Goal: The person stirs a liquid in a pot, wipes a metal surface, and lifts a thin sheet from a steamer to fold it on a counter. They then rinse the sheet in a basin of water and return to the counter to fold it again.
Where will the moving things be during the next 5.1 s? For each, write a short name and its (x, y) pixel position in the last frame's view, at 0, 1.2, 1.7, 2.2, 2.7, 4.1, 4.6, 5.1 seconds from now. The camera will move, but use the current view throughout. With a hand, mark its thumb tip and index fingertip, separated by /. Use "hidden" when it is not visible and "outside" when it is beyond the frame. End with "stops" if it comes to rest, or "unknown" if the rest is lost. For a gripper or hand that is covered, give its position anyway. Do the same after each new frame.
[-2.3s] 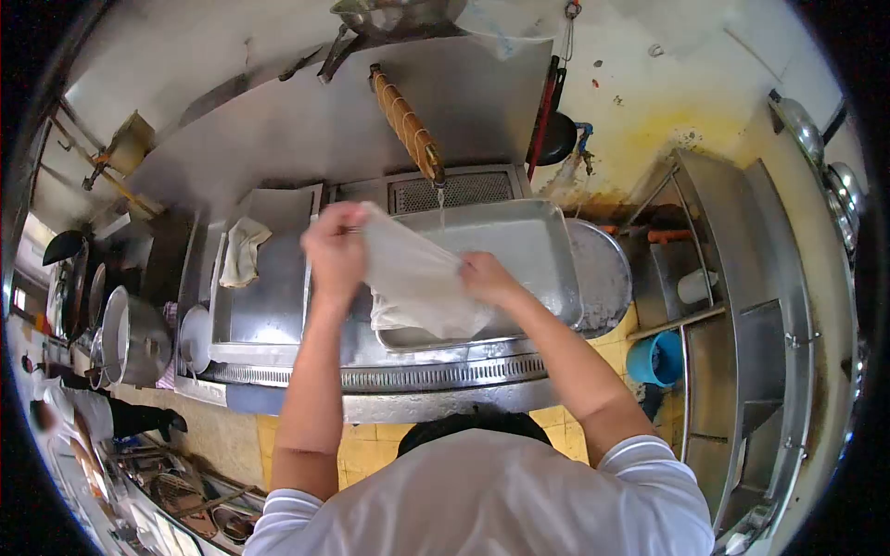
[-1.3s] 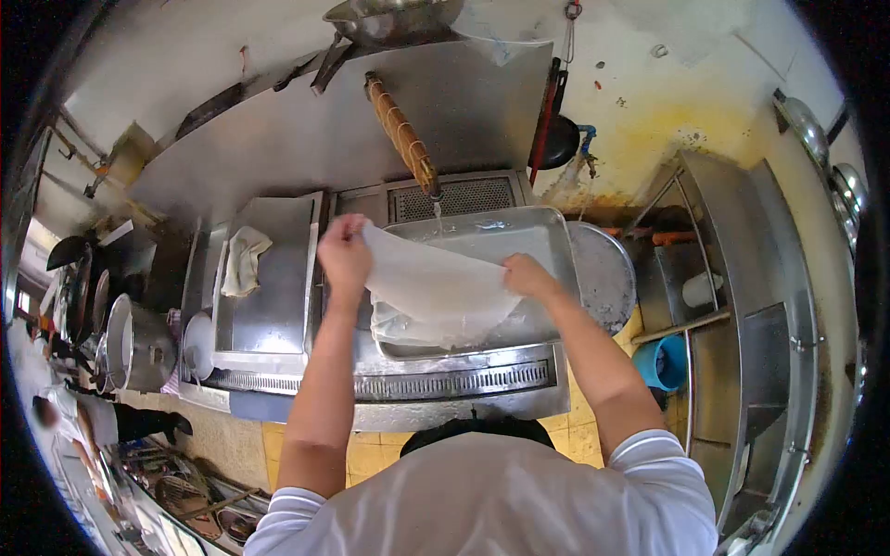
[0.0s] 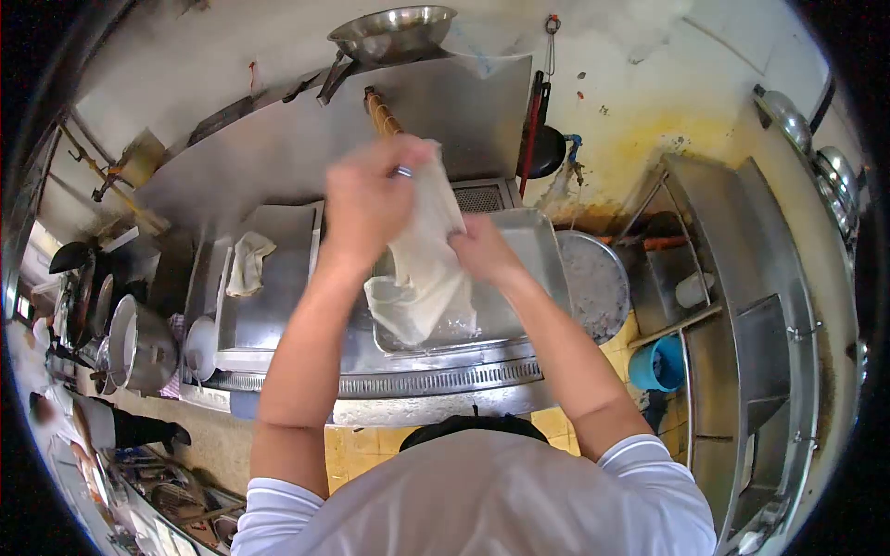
thin white steaming cloth: (424, 257) (426, 277) (434, 301) (447, 282) (449, 286) (472, 271) (438, 263) (441, 284)
left hand: (411, 161)/(417, 152) (338, 251)/(344, 230) (363, 278)/(363, 274) (441, 227)/(442, 225) (408, 238)/(403, 229) (430, 230)/(440, 211) (413, 215)/(413, 218) (429, 228)/(426, 223)
right hand: (447, 239)/(438, 238) (494, 278)/(488, 269) (504, 289)/(504, 282) (449, 226)/(442, 221) (466, 244)/(467, 244) (501, 250)/(507, 236) (428, 248)/(424, 245) (423, 245)/(419, 241)

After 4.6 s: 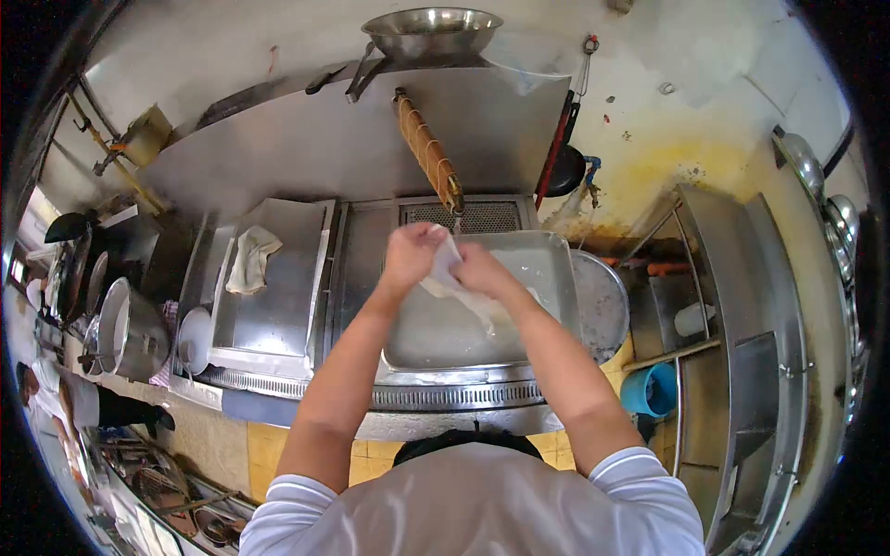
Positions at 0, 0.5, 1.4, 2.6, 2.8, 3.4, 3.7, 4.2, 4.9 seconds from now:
thin white steaming cloth: (456, 282) (459, 306) (514, 286) (474, 271) (477, 279) (473, 296) (473, 296) (473, 296) hidden
left hand: (439, 234)/(438, 236) (458, 250)/(455, 245) (458, 314)/(456, 314) (437, 320)/(436, 290) (420, 337)/(419, 321) (400, 405)/(396, 401) (373, 464)/(371, 462) (338, 539)/(339, 535) outside
right hand: (451, 269)/(445, 264) (449, 267)/(443, 261) (576, 184)/(574, 197) (519, 309)/(515, 281) (532, 337)/(534, 326) (433, 295)/(428, 298) (391, 461)/(377, 451) (340, 519)/(331, 506) outside

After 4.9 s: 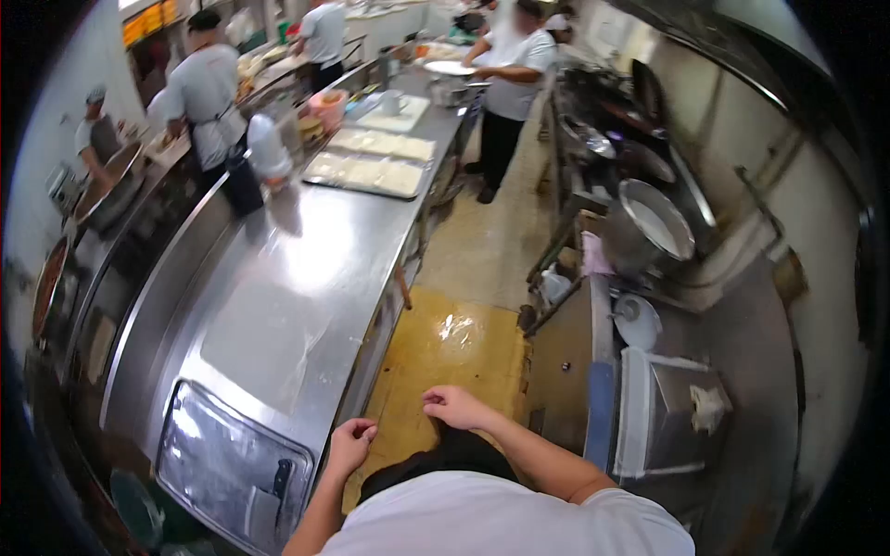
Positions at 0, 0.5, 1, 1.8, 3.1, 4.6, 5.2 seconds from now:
left hand: (376, 424)/(372, 421) (353, 371)/(347, 368) (228, 356)/(226, 361) (203, 346)/(201, 349) (201, 340)/(200, 346) (222, 370)/(216, 366) (208, 360)/(207, 360)
right hand: (426, 409)/(423, 397) (404, 334)/(400, 331) (332, 322)/(331, 321) (272, 317)/(274, 315) (247, 278)/(245, 278) (270, 308)/(264, 287) (229, 393)/(218, 370)

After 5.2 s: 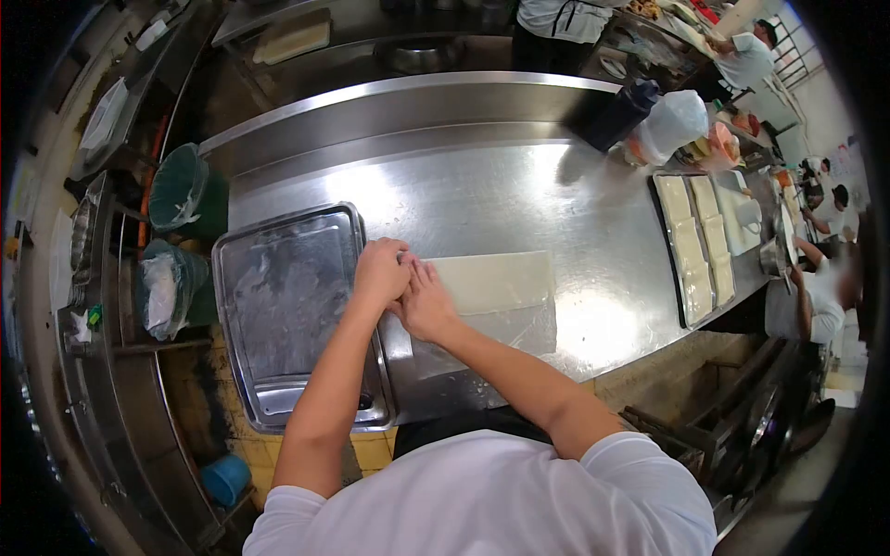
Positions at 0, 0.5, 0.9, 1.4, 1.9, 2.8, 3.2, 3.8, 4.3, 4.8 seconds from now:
translucent rice noodle sheet: (484, 303) (475, 307) (475, 314) (483, 310) (489, 315) (493, 364) (490, 365) (488, 363) (504, 363) (602, 418)
left hand: (406, 255)/(404, 249) (425, 275)/(414, 267) (421, 272)/(411, 271) (429, 271)/(422, 269) (422, 283)/(415, 279) (422, 395)/(423, 383) (400, 357)/(397, 347) (428, 361)/(418, 353) (433, 353)/(422, 357) (581, 375)/(566, 374)
right hand: (390, 303)/(402, 265) (520, 256)/(535, 240) (467, 274)/(460, 275) (545, 266)/(537, 266) (564, 272)/(561, 271) (568, 369)/(562, 360) (459, 342)/(457, 325) (436, 360)/(435, 345) (550, 389)/(550, 377) (572, 402)/(571, 392)

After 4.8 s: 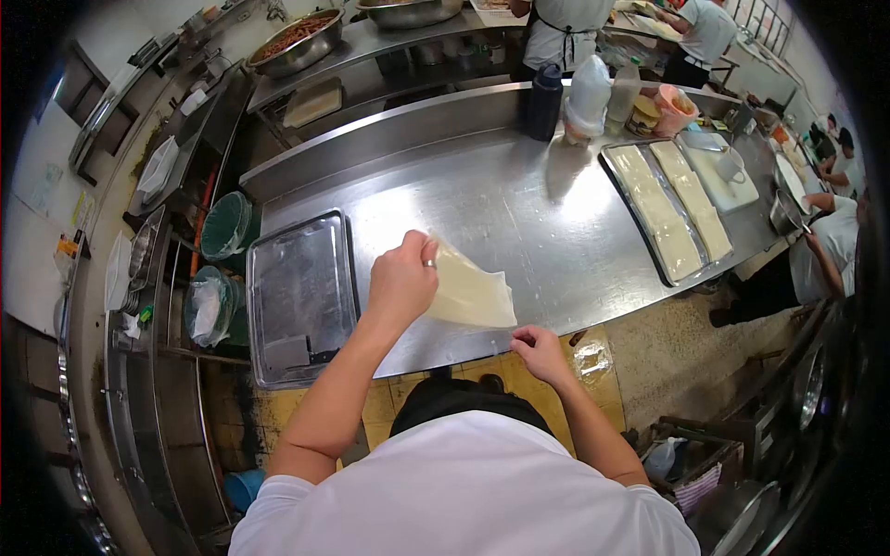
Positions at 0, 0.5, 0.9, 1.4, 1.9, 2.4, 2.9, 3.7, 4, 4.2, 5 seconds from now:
translucent rice noodle sheet: (463, 289) (309, 267) (289, 287) (278, 299) (303, 299) (303, 298) (299, 297) stops
left hand: (431, 247)/(423, 250) (288, 219)/(285, 225) (211, 256)/(208, 260) (309, 272)/(310, 271) (260, 298)/(261, 302) (267, 296)/(266, 302) (255, 292)/(254, 292) (245, 295)/(244, 294) (254, 300)/(251, 295) (254, 309)/(248, 300) (245, 317)/(242, 310)
right hand: (512, 343)/(515, 336) (436, 307)/(441, 301) (270, 292)/(274, 287) (314, 255)/(303, 270) (337, 281)/(337, 280) (330, 282)/(329, 281) (333, 284)/(332, 281) (315, 280)/(314, 277) (323, 279)/(323, 275) (318, 274)/(326, 266) (335, 305)/(353, 286)

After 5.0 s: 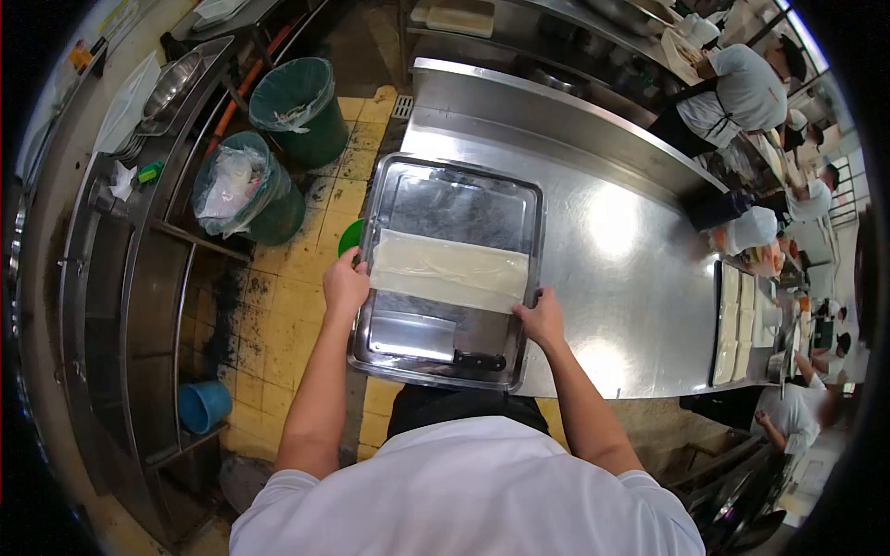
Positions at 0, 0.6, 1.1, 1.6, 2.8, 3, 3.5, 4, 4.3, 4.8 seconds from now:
left hand: (363, 265)/(356, 250) (366, 266)/(357, 250) (525, 392)/(524, 373) (577, 488)/(583, 477) outside outside outside outside outside outside
right hand: (517, 307)/(540, 293) (526, 312)/(544, 298) (562, 428)/(572, 413) (577, 487)/(582, 480) outside outside outside outside outside outside

